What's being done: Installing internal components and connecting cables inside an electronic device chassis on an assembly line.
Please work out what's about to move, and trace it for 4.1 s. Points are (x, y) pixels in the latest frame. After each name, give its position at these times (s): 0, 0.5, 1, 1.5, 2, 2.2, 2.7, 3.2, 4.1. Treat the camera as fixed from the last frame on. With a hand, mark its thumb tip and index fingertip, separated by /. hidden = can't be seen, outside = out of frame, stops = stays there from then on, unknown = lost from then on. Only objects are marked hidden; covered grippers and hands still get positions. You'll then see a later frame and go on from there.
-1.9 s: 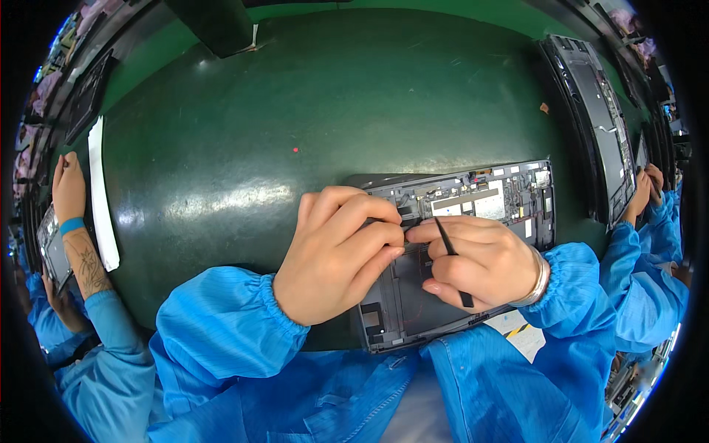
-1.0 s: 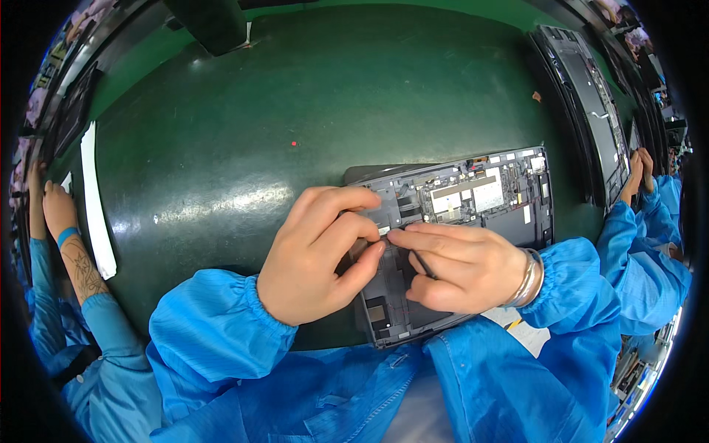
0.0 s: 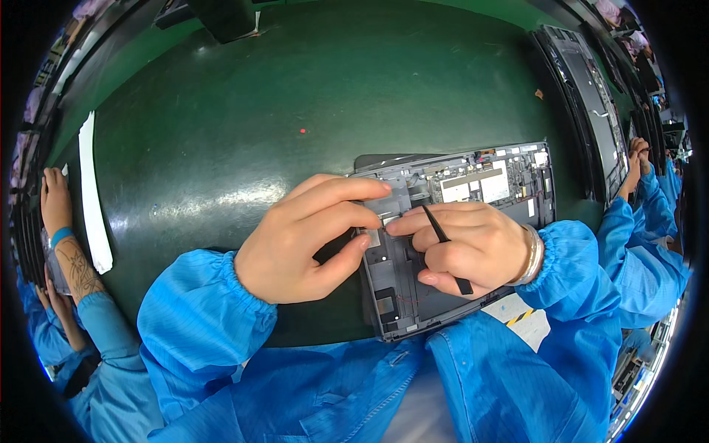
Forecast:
black tweezers: (446, 247) (400, 265) (483, 237) (468, 246) (459, 248) (451, 255) (439, 187) (433, 172) (425, 303)
left hand: (355, 242)/(370, 227) (356, 242)/(372, 229) (427, 321)/(441, 289) (387, 232)/(388, 231) (405, 248)/(406, 245) (389, 234)/(391, 232) (388, 231)/(389, 232) (384, 230)/(391, 209) (378, 218)/(410, 150)
right hand: (420, 275)/(435, 262) (409, 279)/(411, 271) (452, 263)/(468, 252) (449, 263)/(457, 254) (437, 263)/(448, 255) (440, 263)/(442, 255) (431, 207)/(438, 192) (423, 203)/(432, 176) (405, 306)/(410, 298)

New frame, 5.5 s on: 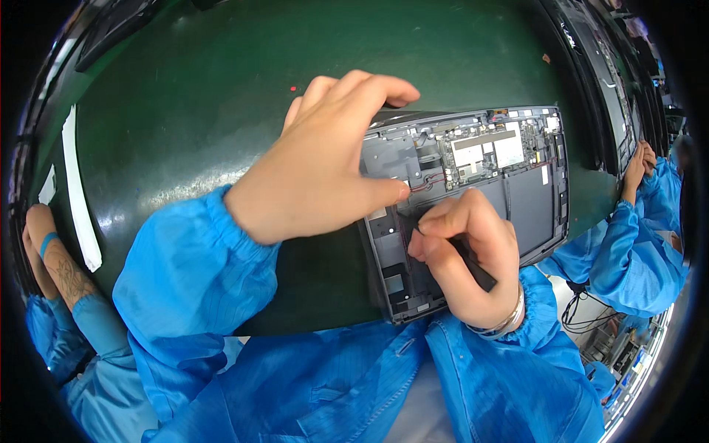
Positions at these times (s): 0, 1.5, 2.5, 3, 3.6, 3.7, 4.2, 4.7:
open gray laptop chassis: (468, 206) (468, 206) (452, 185) (379, 68) outside stops
open gray laptop chassis: (598, 75) (598, 75) (598, 75) (598, 75) (598, 75) (598, 75) (614, 82) (498, 145)
black tweezers: (456, 249) (450, 304) (543, 239) (551, 221) (606, 247) (612, 217) (609, 230) (565, 239)
left hand: (382, 186)/(410, 99) (378, 185)/(406, 103) (403, 307)/(365, 236) (356, 165)/(301, 79) outside (509, 15)/outside (535, 37)/outside (389, 236)/(311, 148)
right hand: (428, 244)/(433, 241) (428, 293)/(442, 293) (533, 223)/(540, 210) (537, 206)/(550, 196) (607, 223)/(607, 219) (613, 203)/(612, 199) (612, 207)/(609, 208) (562, 215)/(561, 215)

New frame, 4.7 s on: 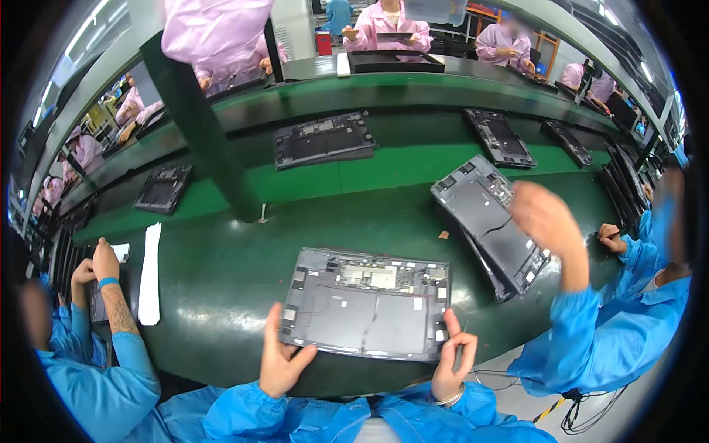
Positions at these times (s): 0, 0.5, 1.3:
open gray laptop chassis: (368, 303) (412, 323) (411, 326)
black tweezers: (458, 357) (503, 350) (505, 357)
left hand: (316, 348)/(284, 302) (364, 380)/(338, 322) (369, 308)/(361, 304)
right hand: (451, 340)/(451, 341) (501, 335)/(499, 335) (511, 340)/(508, 343)

